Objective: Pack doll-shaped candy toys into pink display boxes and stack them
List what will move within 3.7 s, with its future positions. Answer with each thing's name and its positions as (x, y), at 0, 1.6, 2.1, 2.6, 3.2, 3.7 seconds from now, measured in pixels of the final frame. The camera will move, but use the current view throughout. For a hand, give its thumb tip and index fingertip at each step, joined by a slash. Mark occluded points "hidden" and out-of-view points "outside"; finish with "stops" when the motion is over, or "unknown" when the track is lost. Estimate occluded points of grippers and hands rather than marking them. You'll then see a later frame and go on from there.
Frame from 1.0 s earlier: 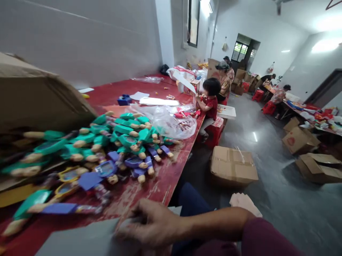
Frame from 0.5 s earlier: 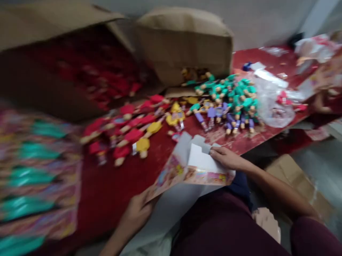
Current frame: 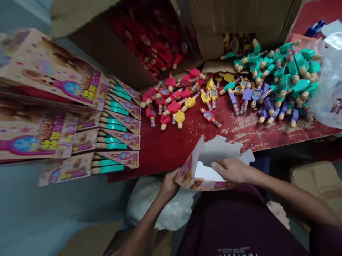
pink display box: (208, 169) (195, 192) (196, 188) (183, 148) (190, 143) (161, 138)
left hand: (185, 174)/(187, 177) (176, 171)/(183, 179) (182, 182)/(186, 171) (164, 197)/(160, 176) (208, 166)/(199, 155) (218, 168)/(220, 156)
right hand: (208, 167)/(214, 177) (216, 170)/(213, 170) (211, 171)/(214, 170) (213, 147)/(216, 154) (212, 145)/(207, 145) (231, 137)/(222, 133)

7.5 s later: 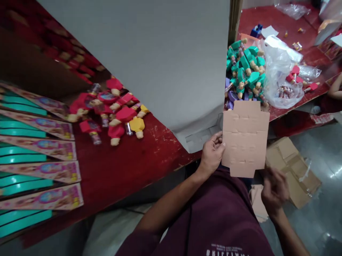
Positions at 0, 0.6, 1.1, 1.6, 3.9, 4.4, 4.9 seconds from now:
pink display box: (182, 82) (182, 82) (182, 82) (182, 82) (81, 139) outside (25, 98)
pink cardboard insert: (245, 139) (243, 151) (236, 151) (232, 149) (150, 159) (125, 173) (133, 159)
left hand: (228, 143)/(227, 132) (238, 149)/(236, 141) (232, 146)/(229, 130) (210, 149)/(203, 132) (171, 158)/(159, 151) (146, 173)/(134, 164) (153, 161)/(146, 151)
right hand: (265, 174)/(270, 164) (245, 150)/(239, 149) (244, 153)/(250, 144) (252, 151)/(260, 138) (171, 138)/(170, 133) (116, 117)/(106, 105) unknown

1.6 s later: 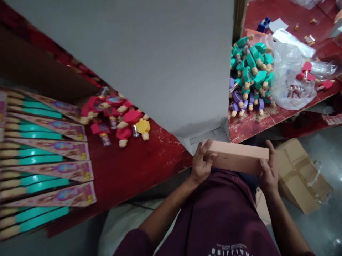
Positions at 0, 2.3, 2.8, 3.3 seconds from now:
pink display box: (184, 82) (91, 143) (16, 179) (41, 104)
pink cardboard insert: (237, 156) (156, 162) (132, 175) (139, 161)
left hand: (214, 155)/(206, 139) (175, 160)/(164, 153) (152, 174)/(141, 166) (158, 162)/(152, 153)
right hand: (258, 160)/(266, 145) (175, 141)/(175, 136) (124, 119)/(114, 108) unknown

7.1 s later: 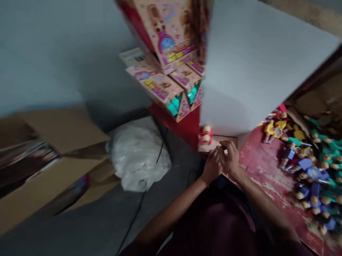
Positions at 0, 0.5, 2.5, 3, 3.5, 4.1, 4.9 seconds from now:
pink display box: (246, 82) (186, 79) (239, 86) (232, 84) (225, 82) (212, 93) (240, 89)
pink cardboard insert: (218, 144) (204, 141) (222, 132) (220, 134) (218, 137) (216, 139) (227, 145)
red doll candy toy: hidden hidden (200, 149) (197, 139) (215, 147) stops
yellow doll candy toy: hidden (257, 145) (257, 145) (257, 145) (257, 145) (257, 145) (294, 173)
left hand: (219, 163)/(222, 152) (209, 159)/(212, 150) (222, 152)/(222, 149) unknown
right hand: (223, 147)/(221, 145) (230, 121)/(234, 117) (206, 148)/(200, 142) (199, 142)/(205, 135) (212, 151)/(216, 139) (274, 166)/(275, 161) (305, 181)/(299, 176)

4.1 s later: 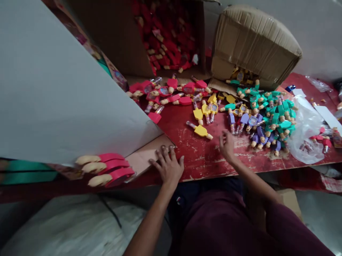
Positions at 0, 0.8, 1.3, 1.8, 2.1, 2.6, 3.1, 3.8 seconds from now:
pink display box: (75, 114) (126, 87) (142, 72) (143, 77) (148, 82) (139, 111) (171, 124) (141, 81)
pink cardboard insert: (147, 158) (170, 151) (173, 151) (173, 150) (174, 152) (170, 157) (186, 148) (174, 148)
yellow doll candy toy: (200, 131) (222, 138) (159, 153) (149, 147) (151, 146) stops
yellow doll candy toy: (198, 114) (198, 114) (198, 114) (198, 114) (198, 114) (198, 114) (221, 144) (175, 156)
left hand: (182, 156)/(172, 146) (197, 158)/(190, 147) (198, 158)/(193, 150) (198, 159)/(194, 152) (196, 160)/(194, 151) (197, 160)/(191, 149) (204, 159)/(198, 147) (186, 168)/(176, 158)
right hand: (222, 138)/(221, 133) (231, 138)/(230, 136) (166, 154)/(159, 148) (149, 152)/(153, 146) (148, 152)/(156, 147) (194, 124)/(202, 116) (222, 145)/(222, 144) (178, 160)/(176, 154)

